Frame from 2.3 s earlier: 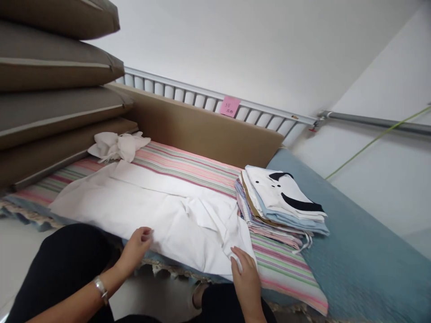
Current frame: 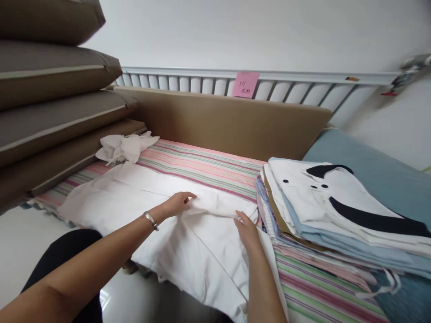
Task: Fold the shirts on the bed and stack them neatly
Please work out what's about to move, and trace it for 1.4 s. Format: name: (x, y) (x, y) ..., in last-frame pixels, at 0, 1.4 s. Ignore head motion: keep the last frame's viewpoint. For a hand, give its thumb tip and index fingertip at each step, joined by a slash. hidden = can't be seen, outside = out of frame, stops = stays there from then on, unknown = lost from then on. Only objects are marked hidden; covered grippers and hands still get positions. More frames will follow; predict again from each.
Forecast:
white collared shirt: (165, 224) (157, 217)
left hand: (187, 205)/(195, 197) (177, 233)/(184, 233)
right hand: (235, 218)/(234, 210) (217, 277)/(212, 256)

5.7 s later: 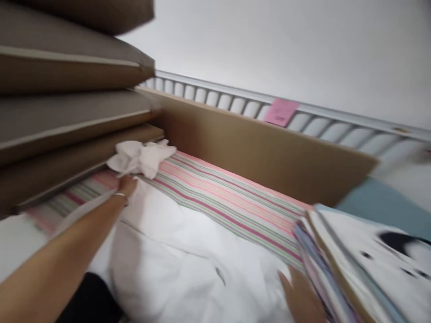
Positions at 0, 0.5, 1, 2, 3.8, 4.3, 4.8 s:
white collared shirt: (182, 260) (173, 252) (170, 264) (179, 274) (178, 270) (165, 273) (151, 255)
left hand: (147, 174)/(143, 173) (138, 177)/(134, 176) (142, 174)/(136, 172) (255, 306)/(239, 298) (236, 310)/(237, 275) (150, 238)/(154, 225) (55, 242)/(57, 243)

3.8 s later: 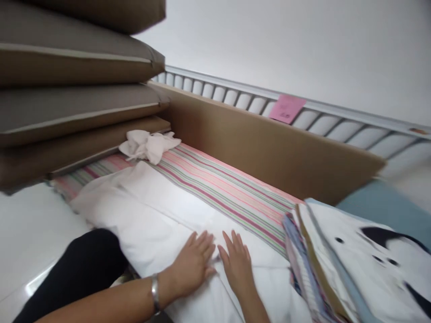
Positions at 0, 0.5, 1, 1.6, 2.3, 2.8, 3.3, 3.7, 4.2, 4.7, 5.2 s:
white collared shirt: (172, 235) (160, 234) (151, 221) (158, 226) (200, 253) (200, 258) (196, 254) (193, 243) (178, 233) (180, 237) (197, 263)
left hand: (213, 267)/(219, 244) (151, 206)/(155, 197) (82, 200)/(83, 203) (84, 184)/(86, 183) (152, 249)/(157, 243) (161, 192)/(161, 196) (156, 182)/(160, 195) (164, 197)/(170, 192) (164, 202)/(168, 207) (157, 205)/(161, 207) (119, 230)/(117, 234)

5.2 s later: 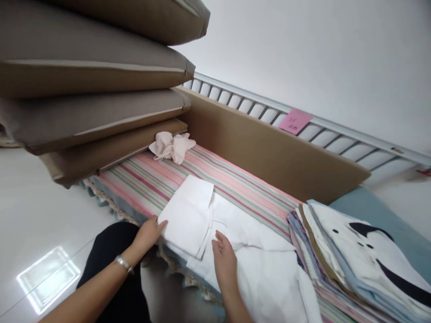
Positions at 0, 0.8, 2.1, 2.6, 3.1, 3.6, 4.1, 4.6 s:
white collared shirt: (236, 247) (228, 255) hidden (274, 281) (262, 273) (262, 282) (268, 282) (326, 243)
right hand: (213, 241)/(214, 233) (189, 258)/(197, 241) (238, 291)/(232, 278) (294, 257)/(274, 249) (299, 263)/(292, 248) (311, 286)/(304, 278) (311, 284)/(300, 279) (336, 194)/(331, 194)

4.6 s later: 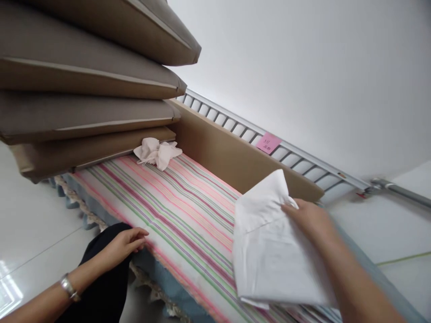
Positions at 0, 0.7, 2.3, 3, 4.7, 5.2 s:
white collared shirt: (276, 247) (201, 248) (207, 237) (204, 239) (214, 246) (203, 255)
left hand: (146, 239)/(149, 236) (160, 246)/(158, 248) (176, 202)/(173, 197) (188, 203)/(184, 203) (183, 208)/(183, 207) unknown
right hand: (283, 204)/(282, 204) (235, 256)/(232, 249) (229, 266)/(224, 264) (234, 242)/(232, 243) (254, 270)/(245, 259) unknown

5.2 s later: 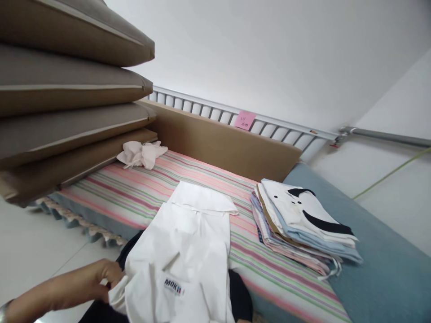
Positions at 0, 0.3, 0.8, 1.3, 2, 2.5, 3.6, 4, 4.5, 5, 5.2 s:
white collared shirt: (196, 225) (193, 231) (189, 240) (190, 233) (191, 233) (196, 234) (195, 235) (195, 236) (196, 234) stops

